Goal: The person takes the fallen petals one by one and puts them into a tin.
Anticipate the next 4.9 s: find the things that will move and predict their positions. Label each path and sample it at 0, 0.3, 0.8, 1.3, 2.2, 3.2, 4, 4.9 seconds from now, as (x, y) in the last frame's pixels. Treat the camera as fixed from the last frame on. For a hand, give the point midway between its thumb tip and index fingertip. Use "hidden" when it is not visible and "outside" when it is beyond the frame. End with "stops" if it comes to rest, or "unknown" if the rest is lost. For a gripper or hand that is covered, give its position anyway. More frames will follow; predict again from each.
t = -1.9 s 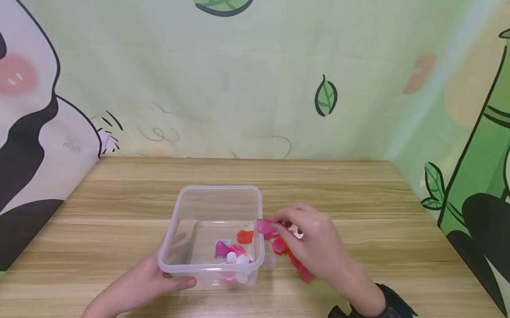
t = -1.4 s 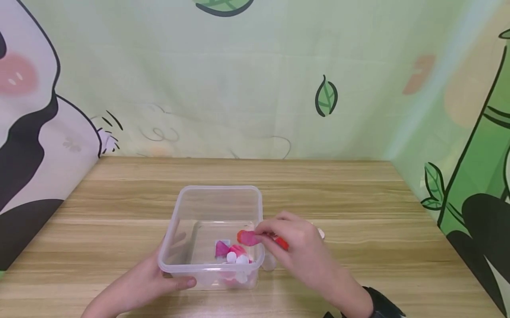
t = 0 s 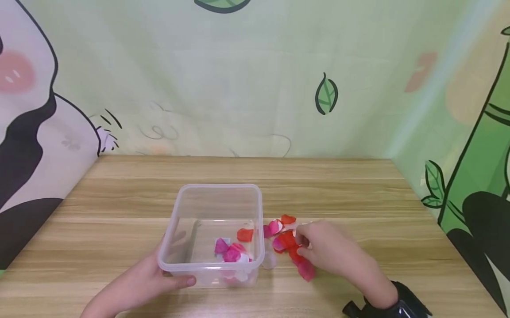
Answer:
deep pink petal: (307, 271) (307, 271) (304, 270) (300, 260) (295, 233) (262, 228) (245, 240) hidden
right hand: (294, 243) (298, 255) (300, 258) (299, 247) (290, 227) (261, 225) (245, 236) (266, 213)

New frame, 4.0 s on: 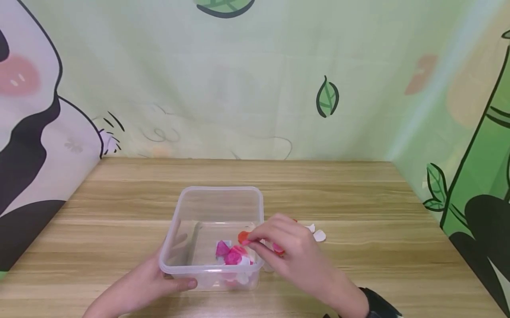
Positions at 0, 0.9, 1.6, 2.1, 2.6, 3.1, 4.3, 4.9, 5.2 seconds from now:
red petal: (296, 256) (296, 256) (296, 256) (296, 256) (296, 254) (295, 243) (295, 229) (284, 223) (274, 222)
right hand: (246, 238) (267, 216) (290, 234) (294, 243) (295, 243) (297, 234) (295, 222) (283, 217) (275, 217)

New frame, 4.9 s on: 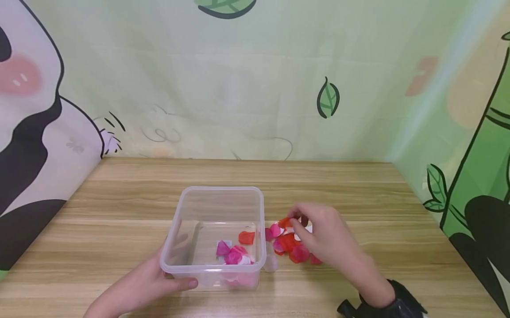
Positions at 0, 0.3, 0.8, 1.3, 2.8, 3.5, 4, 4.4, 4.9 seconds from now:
red petal: (284, 223) (275, 222) (252, 234) (253, 260) stops
bright pink petal: (300, 253) (300, 253) hidden hidden (300, 252) (299, 246) (295, 237) (284, 224) (266, 226)
right hand: (284, 217) (276, 217) (256, 228) (257, 225) (296, 239) (297, 234) (295, 226) (284, 219) (269, 219)

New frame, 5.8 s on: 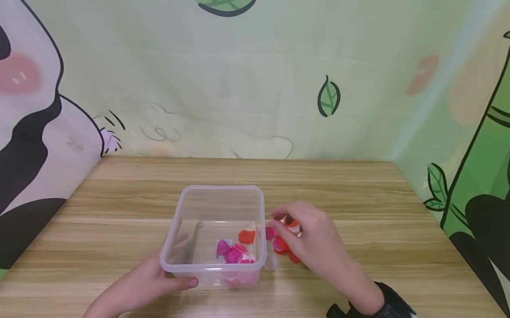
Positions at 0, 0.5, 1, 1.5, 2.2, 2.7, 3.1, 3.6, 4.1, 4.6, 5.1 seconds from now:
hot pink petal: (310, 262) (310, 262) (310, 262) (310, 262) (311, 256) (307, 242) (301, 233) (288, 220) (266, 226) (251, 236) (238, 245)
right hand: (267, 217) (282, 217) (305, 236) (307, 249) (308, 246) (304, 233) (298, 227) (286, 214) (267, 219) (256, 224) (270, 217)

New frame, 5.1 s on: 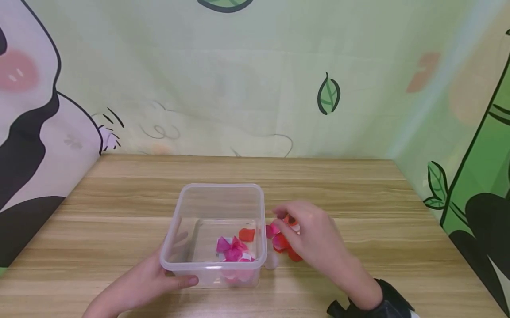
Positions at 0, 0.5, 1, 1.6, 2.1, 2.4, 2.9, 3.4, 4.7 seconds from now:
pale pink petal: (272, 260) (272, 260) (272, 260) (272, 263) (275, 258) (277, 247) (275, 229) (261, 230) (224, 258)
right hand: (270, 215) (272, 241) (268, 256) (270, 257) (275, 253) (276, 243) (271, 223) (262, 225) (276, 217)

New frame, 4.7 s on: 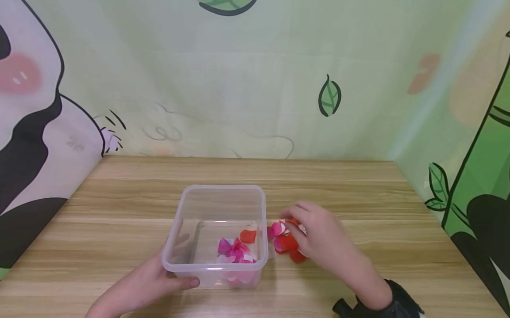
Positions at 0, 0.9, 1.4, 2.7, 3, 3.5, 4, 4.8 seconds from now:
whitish pink petal: hidden (300, 249) (302, 245) (291, 216) (273, 214) (251, 231) (246, 243) (246, 243)
right hand: (277, 219) (296, 246) (298, 239) (291, 218) (276, 218) (258, 231) (268, 221) (284, 241)

